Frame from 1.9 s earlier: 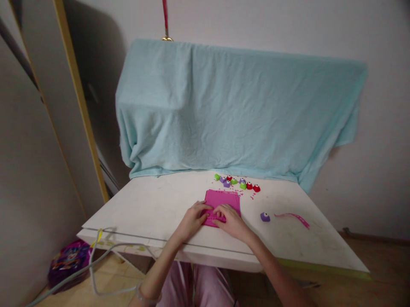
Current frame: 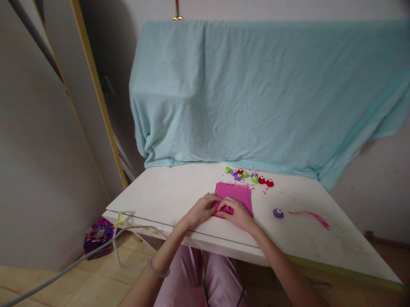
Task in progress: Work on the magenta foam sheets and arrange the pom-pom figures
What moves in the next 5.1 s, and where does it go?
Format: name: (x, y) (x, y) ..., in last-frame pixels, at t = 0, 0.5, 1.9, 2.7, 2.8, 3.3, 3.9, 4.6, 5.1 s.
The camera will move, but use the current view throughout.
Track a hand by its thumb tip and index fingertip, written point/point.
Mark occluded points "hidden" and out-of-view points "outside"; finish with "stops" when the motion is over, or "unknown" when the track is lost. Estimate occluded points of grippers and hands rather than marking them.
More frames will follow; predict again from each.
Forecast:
right hand: (218, 212)/(220, 211) (218, 212)/(220, 211) (220, 211)/(219, 210) (225, 213)/(223, 205) (224, 213)/(222, 207) (222, 214)/(223, 214) (224, 212)/(224, 210) (233, 216)/(229, 209) (238, 218)/(238, 219)

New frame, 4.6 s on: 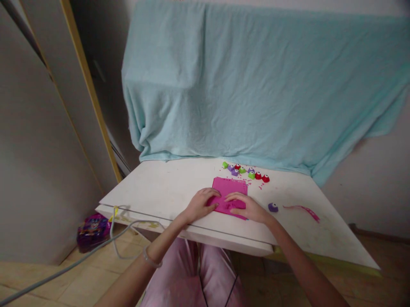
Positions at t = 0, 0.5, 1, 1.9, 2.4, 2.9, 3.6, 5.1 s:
magenta sheet with punched edges: (229, 194) (230, 194) (229, 193) (230, 193) (230, 193) (230, 193) (230, 194) (248, 198)
punched magenta strip: hidden (237, 216) (237, 217) (249, 222) (248, 227) (253, 225) (255, 226) (321, 211)
left hand: (217, 205)/(222, 197) (217, 205)/(223, 198) (218, 211)/(230, 207) (227, 214)/(237, 205) (230, 215)/(239, 205) (230, 215)/(238, 205) (229, 215)/(238, 205) (233, 202)/(234, 202)
right hand: (230, 211)/(226, 204) (235, 212)/(234, 213) (236, 208)/(233, 207) (242, 210)/(237, 209) (246, 212)/(243, 213) (245, 209)/(243, 211) (249, 212)/(248, 214) (271, 228)/(261, 216)

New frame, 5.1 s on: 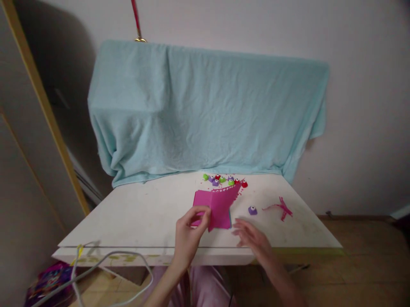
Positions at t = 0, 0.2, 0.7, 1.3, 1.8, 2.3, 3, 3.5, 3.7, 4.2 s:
magenta sheet with punched edges: (222, 206) (230, 215) (230, 213) (231, 214) (228, 221) (220, 240) (227, 261) (223, 264) (224, 273) (223, 278)
left hand: (208, 213)/(210, 213) (208, 220)/(210, 222) (205, 219)/(207, 218) (204, 218)/(207, 220) (204, 223)/(208, 224) (210, 237)/(216, 237) (211, 247)/(222, 248) (210, 248)/(220, 249) (210, 246)/(220, 250) (208, 246)/(216, 250)
right hand: (246, 231)/(239, 222) (237, 229)/(227, 214) (231, 221)/(242, 204) (231, 222)/(243, 206) (256, 209)/(278, 191) unknown

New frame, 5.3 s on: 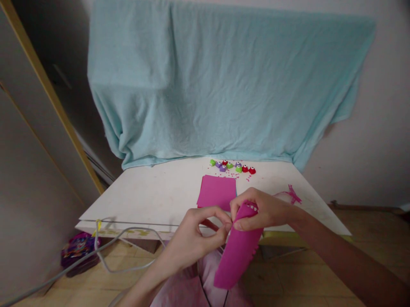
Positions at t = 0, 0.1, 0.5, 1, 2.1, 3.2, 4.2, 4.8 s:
magenta sheet with punched edges: (240, 246) (240, 246) (240, 244) (246, 242) (258, 258) (279, 262) (261, 209) (235, 226)
left hand: (227, 228)/(232, 230) (227, 229)/(232, 230) (226, 229)/(233, 230) (228, 229)/(231, 231) (233, 235)/(237, 236) (221, 219)/(223, 219) (239, 179)/(256, 197) (239, 218)/(231, 219)
right hand: (238, 230)/(238, 228) (238, 230)/(238, 228) (238, 228)/(237, 229) (234, 227)/(234, 229) (241, 249)/(240, 240) (242, 239)/(242, 242) (276, 196)/(272, 198) (249, 207)/(242, 211)

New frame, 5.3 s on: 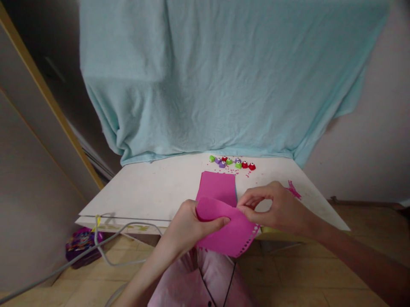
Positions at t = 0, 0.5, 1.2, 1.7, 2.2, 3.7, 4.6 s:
magenta sheet with punched edges: (227, 229) (227, 233) (230, 243) (223, 260) (223, 245) (223, 272) (224, 245)
left hand: (230, 219)/(224, 222) (229, 222)/(224, 225) (230, 227)/(219, 237) (222, 241)/(220, 243) (220, 228)/(217, 232) (228, 242)/(228, 244) (215, 221)/(209, 237)
right hand: (244, 210)/(239, 214) (246, 216)/(240, 218) (243, 214)/(244, 223) (275, 181)/(279, 186) (277, 178)/(277, 185) (243, 233)/(244, 245) (277, 173)/(275, 176)

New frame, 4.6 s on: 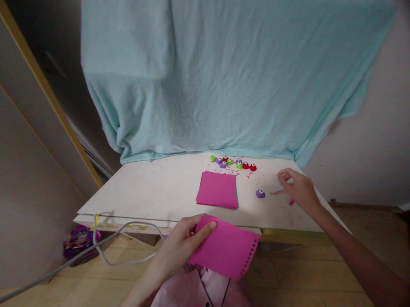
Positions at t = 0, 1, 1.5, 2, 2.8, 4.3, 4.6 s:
magenta sheet with punched edges: (225, 247) (238, 273) (236, 276) (228, 286) (212, 181) (219, 189) (219, 188)
left hand: (217, 223)/(210, 239) (230, 235)/(232, 238) (232, 239)/(232, 244) (232, 247)/(226, 264) (211, 205)/(224, 197) (205, 191)/(213, 187) (206, 194)/(212, 192)
right hand: (279, 174)/(278, 177) (236, 224)/(231, 229) (237, 225)/(233, 230) (260, 189)/(256, 189) (268, 185)/(264, 178) (241, 193)/(235, 178) (232, 195)/(227, 195)

